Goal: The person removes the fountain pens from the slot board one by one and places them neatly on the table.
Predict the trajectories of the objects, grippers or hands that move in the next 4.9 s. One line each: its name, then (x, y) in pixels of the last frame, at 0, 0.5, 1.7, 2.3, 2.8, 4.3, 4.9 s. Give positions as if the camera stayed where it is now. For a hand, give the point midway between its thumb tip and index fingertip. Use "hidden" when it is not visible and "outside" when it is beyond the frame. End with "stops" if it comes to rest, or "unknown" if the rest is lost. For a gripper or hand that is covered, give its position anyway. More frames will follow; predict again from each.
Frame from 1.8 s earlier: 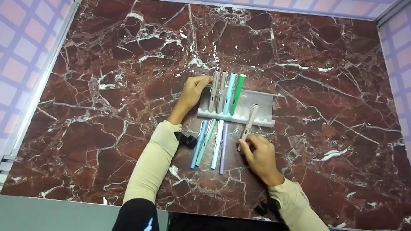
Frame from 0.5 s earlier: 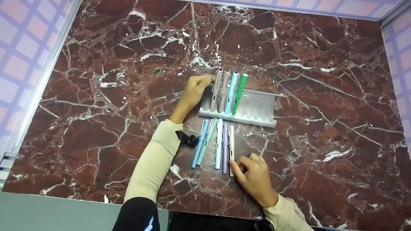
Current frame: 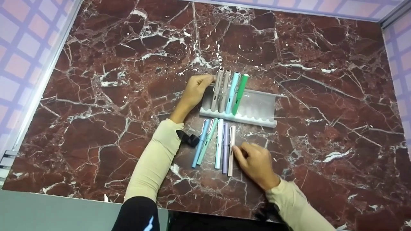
bright green fountain pen: (240, 94) (240, 94) (245, 96) (256, 99) (276, 101) (299, 124) (281, 123)
right hand: (236, 149) (237, 109) (235, 107) (245, 108) (263, 110) (284, 132) (267, 133)

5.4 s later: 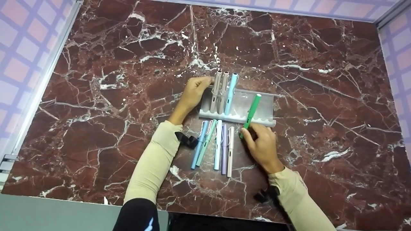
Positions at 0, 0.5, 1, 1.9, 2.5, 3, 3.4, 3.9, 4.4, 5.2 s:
bright green fountain pen: (250, 116) (247, 132) (244, 152) (237, 155) (233, 146) stops
light blue fountain pen: (231, 94) (231, 94) (231, 94) (231, 94) (231, 94) (231, 94) (231, 93) (237, 95) (248, 101) (280, 104)
right hand: (241, 127) (238, 144) (237, 163) (237, 161) (235, 138) (232, 102) (225, 105) (229, 105) (236, 109) (266, 111)

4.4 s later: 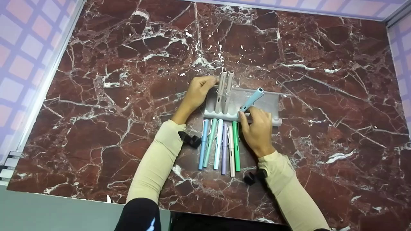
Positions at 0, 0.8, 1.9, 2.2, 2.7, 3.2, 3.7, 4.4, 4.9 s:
light blue fountain pen: (252, 101) (285, 104) (303, 128) (298, 131) (274, 126) (258, 121) (256, 135) (249, 152) (244, 151)
right hand: (240, 109) (270, 111) (288, 133) (282, 137) (261, 132) (248, 130) (247, 142) (244, 162) (244, 161)

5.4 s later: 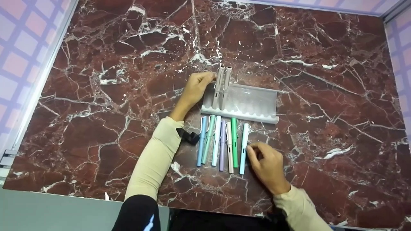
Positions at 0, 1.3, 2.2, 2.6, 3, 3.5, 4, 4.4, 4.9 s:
taupe fountain pen: (225, 89) (226, 88) (253, 93) (272, 98) (292, 101) (300, 110) (293, 119) (287, 116) (260, 116)
right hand: (247, 144) (221, 101) (240, 102) (259, 106) (277, 108) (286, 119) (280, 128) (273, 127) (252, 126)

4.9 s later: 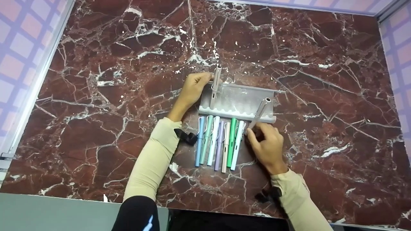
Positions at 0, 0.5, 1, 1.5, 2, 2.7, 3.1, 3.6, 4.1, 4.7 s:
taupe fountain pen: (258, 116) (254, 129) (251, 146) (241, 146) (242, 146) (245, 145) (240, 145) stops
right hand: (249, 126) (246, 139) (242, 158) (242, 158) (241, 161) (247, 143) (246, 132) (219, 99) (207, 99) (211, 99)

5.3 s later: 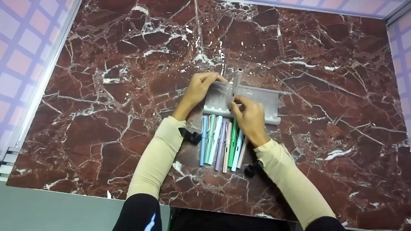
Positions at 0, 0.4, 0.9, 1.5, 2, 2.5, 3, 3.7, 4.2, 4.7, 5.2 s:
taupe fountain pen: (236, 89) (252, 91) (275, 95) (293, 98) (298, 102) (297, 123) (283, 125) (268, 127) (261, 151) (259, 149) (257, 152)
right hand: (230, 99) (245, 100) (265, 102) (282, 106) (285, 112) (284, 131) (272, 134) (260, 137) (255, 160) (254, 161) (256, 155)

